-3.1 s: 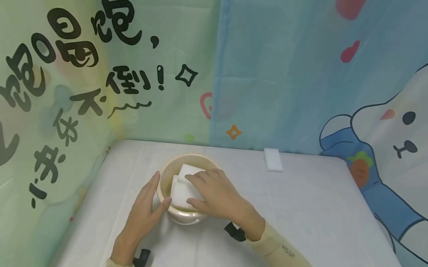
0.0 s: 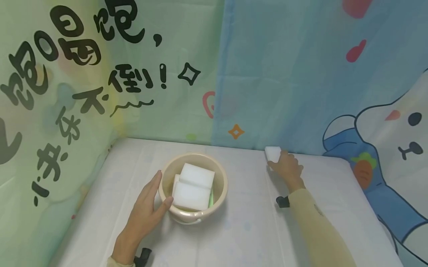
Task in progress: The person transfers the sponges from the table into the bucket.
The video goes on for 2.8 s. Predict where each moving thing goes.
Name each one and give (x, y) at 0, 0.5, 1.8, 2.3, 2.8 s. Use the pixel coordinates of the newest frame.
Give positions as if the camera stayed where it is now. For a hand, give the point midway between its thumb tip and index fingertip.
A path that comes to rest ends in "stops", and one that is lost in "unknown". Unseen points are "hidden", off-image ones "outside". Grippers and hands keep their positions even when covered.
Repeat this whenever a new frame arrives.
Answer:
white rectangular sponge: (274, 156) (266, 156) (214, 159) (194, 166) (195, 169)
right hand: (285, 156) (279, 156) (232, 158) (214, 164) (215, 166)

